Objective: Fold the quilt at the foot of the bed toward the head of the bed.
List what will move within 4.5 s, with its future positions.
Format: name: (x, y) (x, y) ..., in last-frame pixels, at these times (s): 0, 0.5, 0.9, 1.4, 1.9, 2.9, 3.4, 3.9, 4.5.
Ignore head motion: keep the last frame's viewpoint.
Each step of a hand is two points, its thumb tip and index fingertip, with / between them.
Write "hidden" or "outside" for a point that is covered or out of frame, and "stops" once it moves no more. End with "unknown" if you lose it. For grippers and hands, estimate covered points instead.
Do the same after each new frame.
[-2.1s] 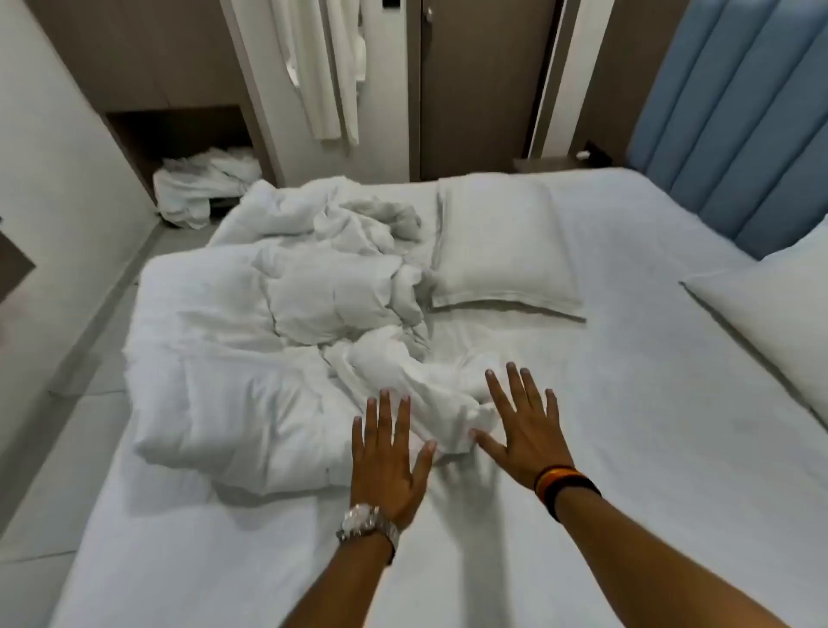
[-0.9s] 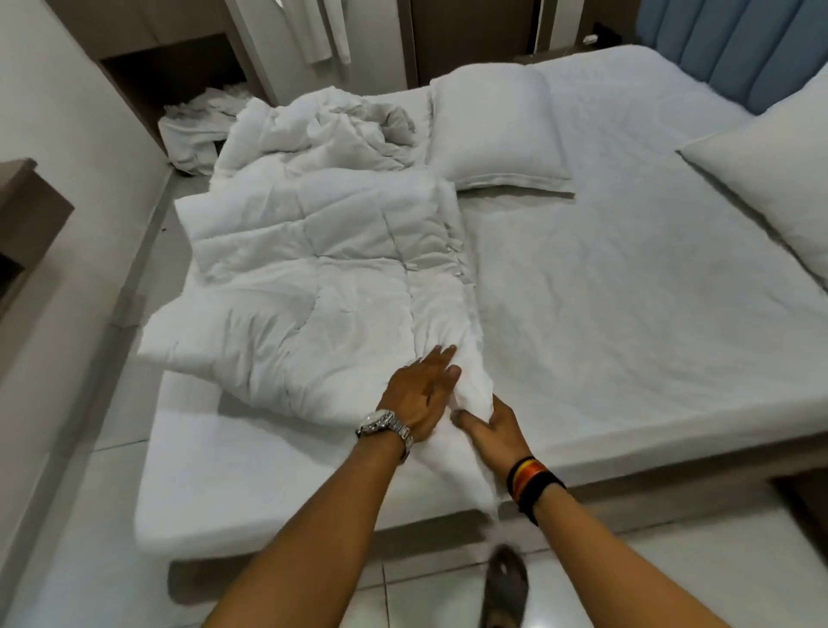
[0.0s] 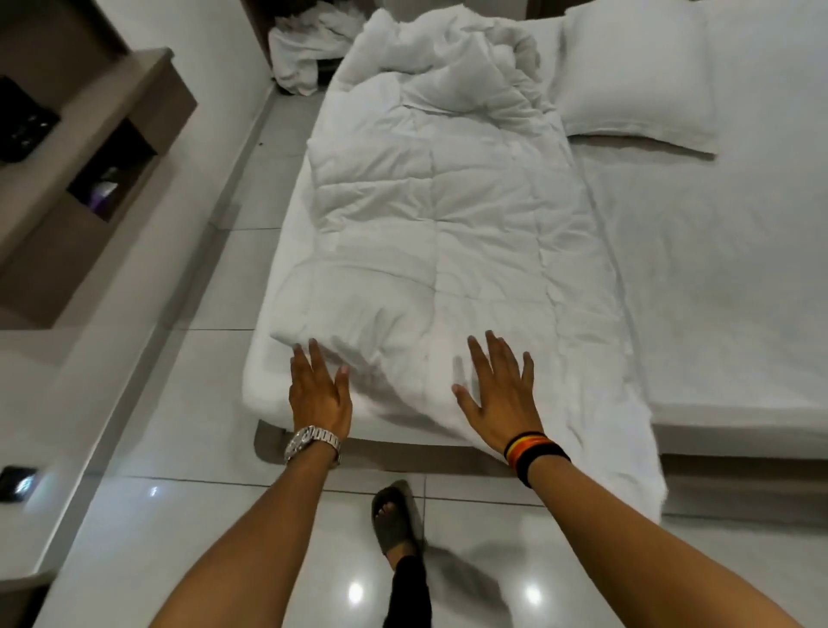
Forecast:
white quilt: (446, 227) (404, 198) (392, 209) (400, 257) (401, 218) (453, 203) (411, 200) (377, 205) (404, 178)
left hand: (342, 365)/(310, 344) (323, 303)/(295, 271) (290, 319)/(273, 300) (301, 440)/(281, 411) (324, 382)/(304, 360) (506, 375)/(494, 348) (338, 306)/(289, 308) (283, 279)/(264, 287) (328, 163)/(319, 188)
right hand: (458, 383)/(476, 338) (373, 347)/(394, 307) (370, 358)/(394, 315) (386, 435)/(413, 388) (403, 398)/(423, 362) (593, 403)/(644, 399) (387, 327)/(421, 305) (328, 333)/(360, 316) (328, 225)/(356, 215)

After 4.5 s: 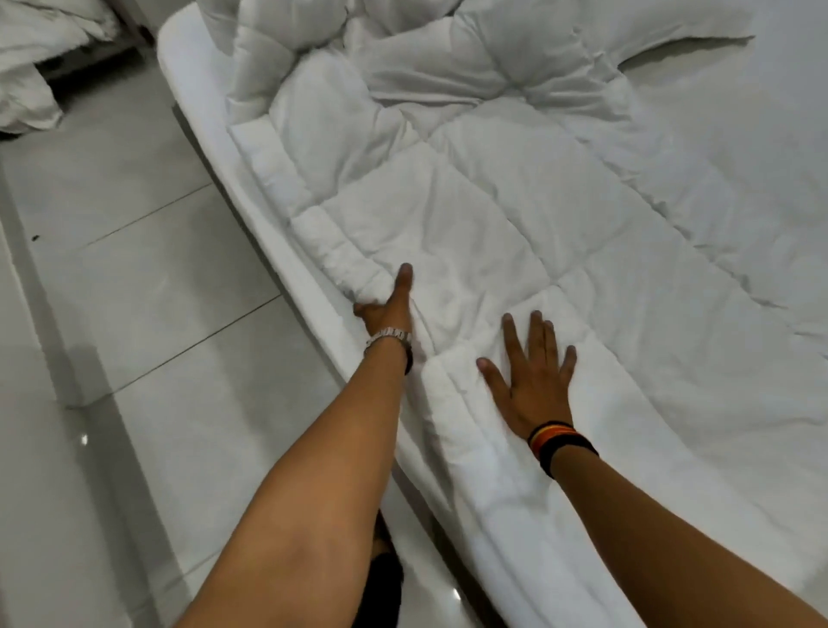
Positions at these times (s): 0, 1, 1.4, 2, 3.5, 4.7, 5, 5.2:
white quilt: (517, 220) (360, 40) outside outside outside outside outside outside
left hand: (406, 260)/(364, 297) (262, 73)/(224, 86) outside/(165, 35) outside outside outside outside outside
right hand: (485, 358)/(510, 317) (323, 158)/(349, 129) (267, 14)/outside outside outside outside outside outside

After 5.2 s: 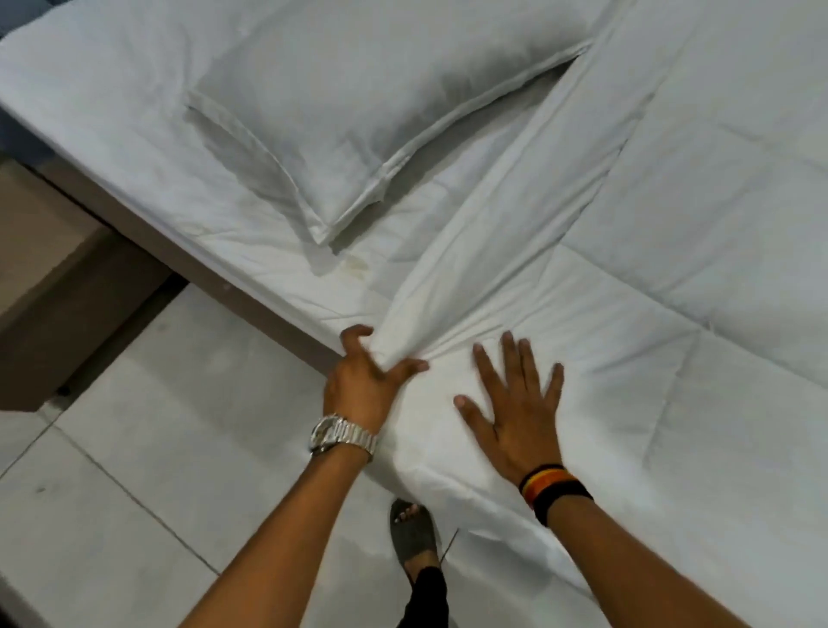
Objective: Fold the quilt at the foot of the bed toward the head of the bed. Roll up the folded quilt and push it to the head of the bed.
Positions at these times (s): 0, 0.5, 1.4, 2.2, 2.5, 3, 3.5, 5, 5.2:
white quilt: (660, 285) (760, 321) (825, 413) (703, 304) (674, 322) (602, 400) (597, 401) (786, 177) (748, 202)
left hand: (429, 362)/(369, 335) (552, 445)/(513, 383) outside/(711, 577) (452, 339)/(399, 305) (412, 370)/(353, 333) (395, 414)/(414, 408) (398, 417)/(422, 407) (549, 230)/(451, 232) (537, 236)/(443, 235)
right hand: (465, 398)/(483, 350) (688, 551)/(735, 523) outside (535, 426)/(578, 395) (549, 491)/(595, 464) (689, 605)/(637, 556) (697, 592)/(655, 547) (812, 383)/outside (776, 354)/outside

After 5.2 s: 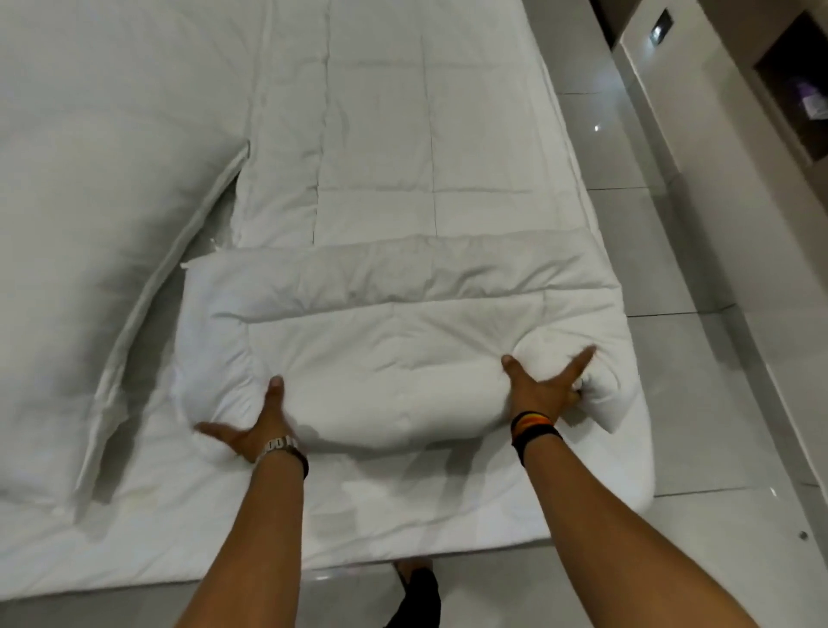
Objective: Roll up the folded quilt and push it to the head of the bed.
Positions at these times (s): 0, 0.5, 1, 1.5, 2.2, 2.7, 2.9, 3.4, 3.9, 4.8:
white quilt: (414, 259) (436, 342) (477, 570) (431, 311) (431, 319) outside (498, 564) (436, 255) (423, 255) (453, 563)
left hand: (282, 374)/(203, 420) (266, 477)/(161, 488) outside (277, 427)/(194, 460) (305, 411)/(193, 430) outside (234, 593)/(10, 620) (357, 320)/(329, 286) (324, 326)/(237, 369) outside
right hand: (501, 354)/(589, 350) (576, 449)/(656, 421) outside (573, 430)/(638, 420) (538, 390)/(623, 391) outside (695, 527)/(824, 509) (526, 295)/(562, 264) (540, 293)/(616, 355) (607, 613)/outside

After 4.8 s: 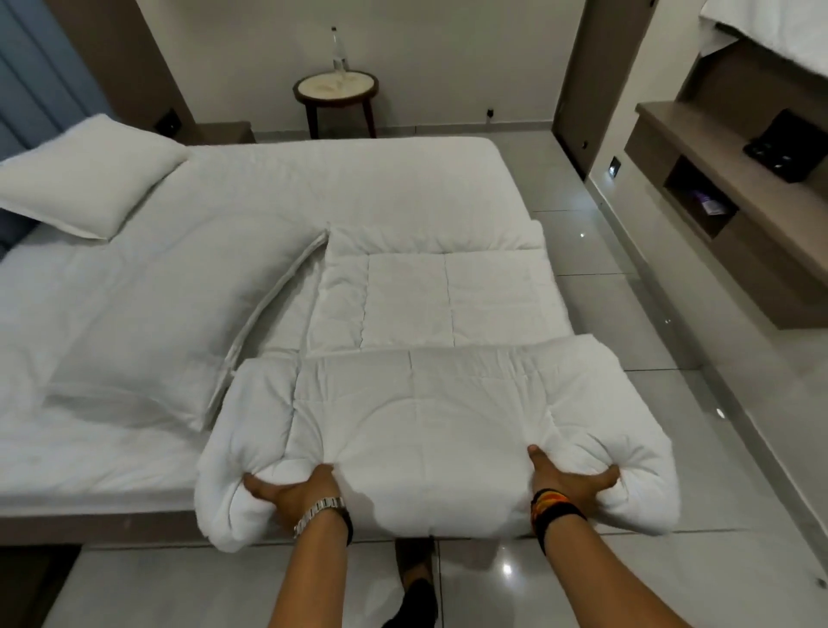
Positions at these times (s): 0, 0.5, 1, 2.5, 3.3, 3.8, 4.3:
white quilt: (433, 401) (432, 318) (433, 327) (436, 359) (436, 370) (444, 367) (422, 377)
left hand: (331, 465)/(246, 476) (368, 307)/(338, 286) (390, 290)/(374, 281) (360, 331)/(319, 317) (387, 319)/(363, 299) (365, 310)/(323, 311) (421, 359)/(388, 409)
right hand: (525, 444)/(608, 466) (495, 313)/(521, 290) (469, 283)/(486, 278) (525, 319)/(555, 302) (451, 311)/(464, 285) (438, 311)/(435, 292) (419, 280)/(426, 292)

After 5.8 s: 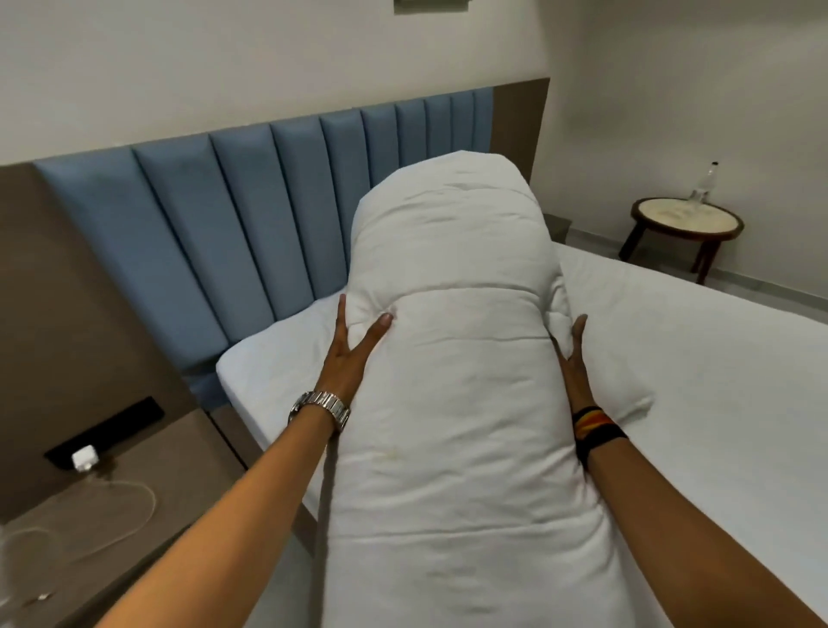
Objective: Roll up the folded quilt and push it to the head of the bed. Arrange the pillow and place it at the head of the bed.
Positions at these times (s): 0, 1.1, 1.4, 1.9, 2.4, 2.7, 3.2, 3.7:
white quilt: (459, 401) (338, 307) stops
white pillow: (605, 369) (605, 369) (605, 369) (605, 369) (509, 465) (501, 424) (375, 282) (363, 316)
left hand: (386, 312)/(347, 288) (313, 304)/(307, 285) (324, 330)/(316, 310) (376, 325)/(379, 313) (453, 357)/(438, 357) (468, 292)/(461, 294) (315, 187)/(301, 192) (312, 262)/(309, 246)
right hand: (537, 336)/(588, 317) (345, 261)/(374, 259) (341, 283)/(366, 275) (440, 341)/(470, 352) (520, 411)/(556, 438) (530, 349)/(559, 364) (366, 238)/(401, 247) (325, 260)/(351, 247)

